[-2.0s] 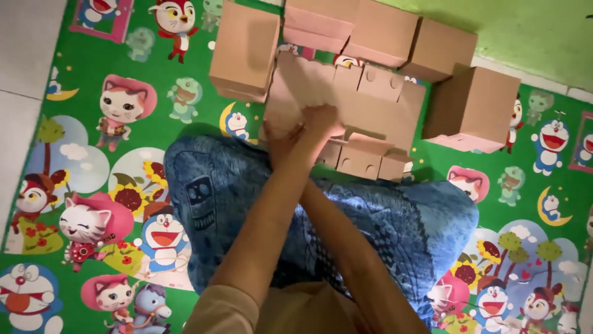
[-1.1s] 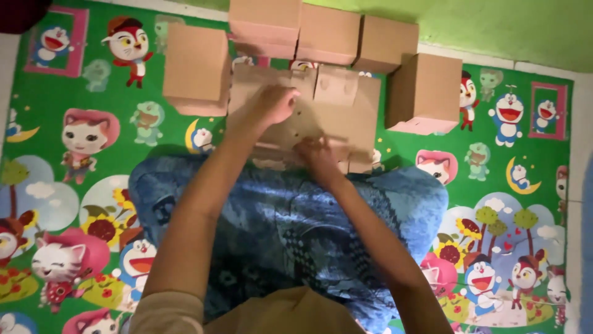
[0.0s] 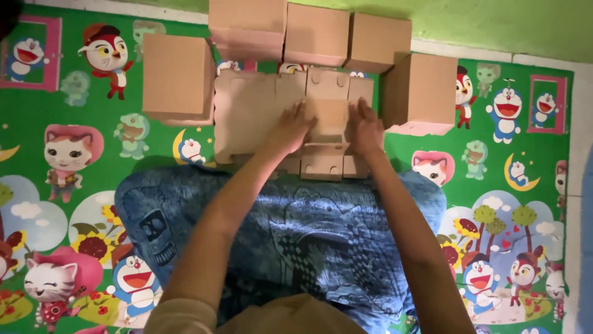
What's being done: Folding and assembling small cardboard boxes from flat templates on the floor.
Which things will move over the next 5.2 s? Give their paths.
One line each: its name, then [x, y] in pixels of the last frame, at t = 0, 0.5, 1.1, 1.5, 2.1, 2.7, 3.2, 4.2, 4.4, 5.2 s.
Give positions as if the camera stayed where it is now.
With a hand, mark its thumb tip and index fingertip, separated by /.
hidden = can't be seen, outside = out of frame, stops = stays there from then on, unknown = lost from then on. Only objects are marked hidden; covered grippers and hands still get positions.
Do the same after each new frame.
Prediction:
left hand: [307, 135]/[314, 118] [309, 123]/[313, 118] [306, 127]/[314, 117] [306, 127]/[315, 117] [306, 130]/[317, 119] [298, 119]/[305, 116] [286, 106]/[289, 77] [307, 118]/[320, 105] [307, 117]/[321, 105] [287, 98]/[288, 77]
right hand: [355, 132]/[351, 105] [361, 119]/[366, 101] [357, 114]/[365, 99] [345, 120]/[348, 100] [358, 118]/[361, 101] [327, 132]/[315, 104] [350, 108]/[357, 84] [357, 115]/[365, 96] [352, 110]/[364, 99] [332, 129]/[322, 102]

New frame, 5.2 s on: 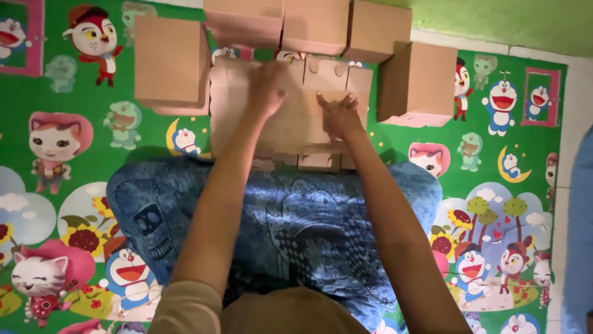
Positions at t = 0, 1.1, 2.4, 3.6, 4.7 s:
brown cardboard box template: [291, 109] [288, 111] [295, 116] [296, 116] [290, 127]
left hand: [283, 91]/[284, 70] [294, 126]/[295, 96] [266, 116]/[266, 94] [243, 78]/[244, 68] [255, 105]/[224, 85]
right hand: [329, 124]/[318, 96] [314, 118]/[321, 88] [285, 129]/[290, 93] [290, 130]/[281, 97] [291, 139]/[278, 113]

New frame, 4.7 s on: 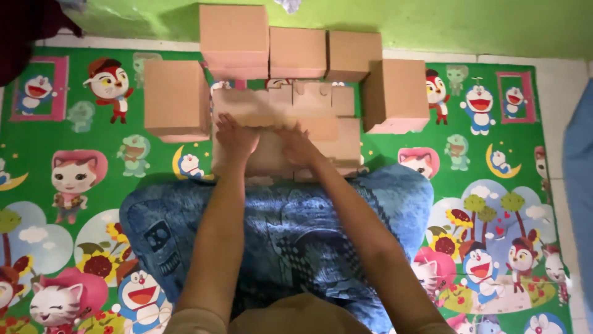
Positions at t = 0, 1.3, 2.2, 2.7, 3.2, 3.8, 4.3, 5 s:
brown cardboard box template: [285, 141] [298, 145] [289, 155] [299, 125] [299, 129] [296, 129] [284, 136] [286, 136]
left hand: [253, 125]/[225, 110] [315, 184]/[308, 176] [322, 199]/[313, 185] [328, 165]/[334, 165] [274, 194]/[282, 174] [329, 187]/[321, 189] [313, 182]/[309, 182] [316, 177]/[315, 172]
right hand: [287, 150]/[274, 128] [344, 188]/[347, 188] [319, 202]/[322, 199] [338, 180]/[339, 177] [365, 162]/[365, 155] [332, 162]/[334, 162] [333, 177]/[332, 177] [326, 182]/[325, 179]

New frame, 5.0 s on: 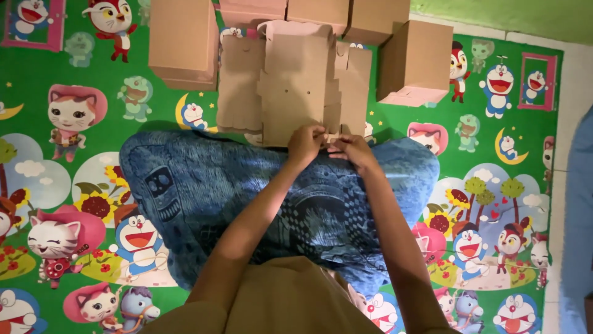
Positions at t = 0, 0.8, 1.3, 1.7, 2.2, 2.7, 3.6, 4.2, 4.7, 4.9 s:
brown cardboard box template: [296, 88] [302, 90] [303, 94] [301, 96] [301, 88] [299, 88] [321, 97] [300, 95] [309, 87] [309, 87]
left hand: [325, 135]/[323, 131] [326, 151]/[329, 148] [271, 141]/[261, 139] [274, 148]/[268, 152] [312, 92]/[289, 78] [318, 94]/[322, 90] [365, 148]/[362, 135] [347, 124]/[342, 118] [306, 130]/[312, 124] [281, 159]/[284, 152]
right hand: [334, 142]/[333, 139] [324, 154]/[320, 150] [324, 145]/[330, 142] [334, 145]/[337, 144] [332, 123]/[342, 119] [339, 126]/[339, 126] [374, 145]/[373, 144] [345, 136]/[351, 120] [347, 126]/[355, 118] [361, 149]/[365, 143]

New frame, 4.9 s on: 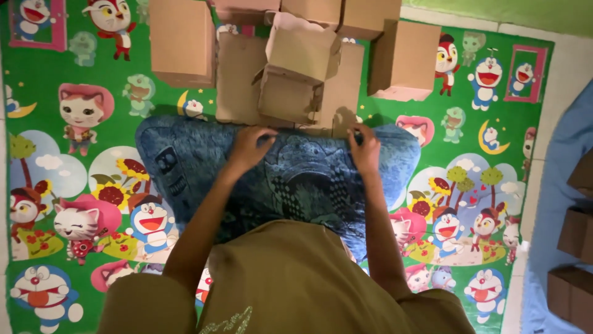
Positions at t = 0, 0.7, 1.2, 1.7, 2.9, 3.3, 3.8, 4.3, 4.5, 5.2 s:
left hand: [273, 139]/[276, 133] [216, 242]/[198, 239] outside [176, 278]/[173, 283] [319, 114]/[319, 104] [292, 126]/[296, 128] [296, 163]/[278, 154] [300, 154]/[288, 150] [305, 125]/[303, 125] [313, 158]/[306, 156]
right hand: [348, 131]/[352, 125] [419, 177]/[420, 184] [389, 257]/[386, 255] [375, 282]/[374, 279] [323, 113]/[322, 115] [319, 112]/[320, 116] [318, 110]/[317, 115] [321, 110]/[322, 115] [321, 110]/[323, 116] [320, 116]/[322, 120]

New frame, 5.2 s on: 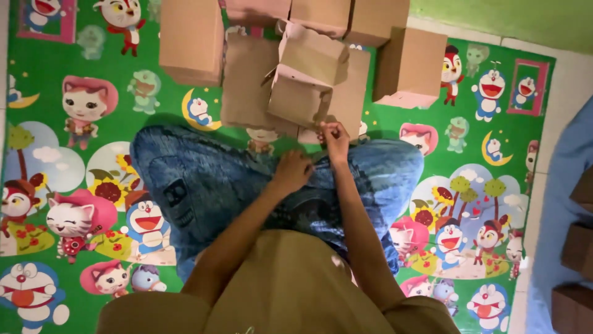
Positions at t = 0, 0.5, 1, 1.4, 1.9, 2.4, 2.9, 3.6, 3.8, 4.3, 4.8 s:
brown cardboard box template: [306, 76] [305, 83] [309, 83] [304, 91] [300, 86] [289, 95] [293, 98] [290, 92] [285, 98] stops
left hand: [315, 166]/[308, 163] [317, 124]/[319, 120] [318, 126]/[320, 125] [328, 104]/[321, 107] [292, 110]/[292, 108] [237, 123]/[243, 123] [297, 126]/[299, 125] [285, 117]/[285, 114] [294, 119]/[293, 117] [300, 126]/[304, 121] [305, 131]/[309, 124]
right hand: [322, 123]/[324, 127] [319, 131]/[323, 128] [322, 129]/[326, 135] [325, 110]/[330, 111] [335, 112]/[335, 111] [330, 82]/[337, 72] [303, 128]/[308, 137] [318, 128]/[314, 133] [313, 128]/[309, 130] [300, 131]/[301, 135] [305, 136]/[308, 132]

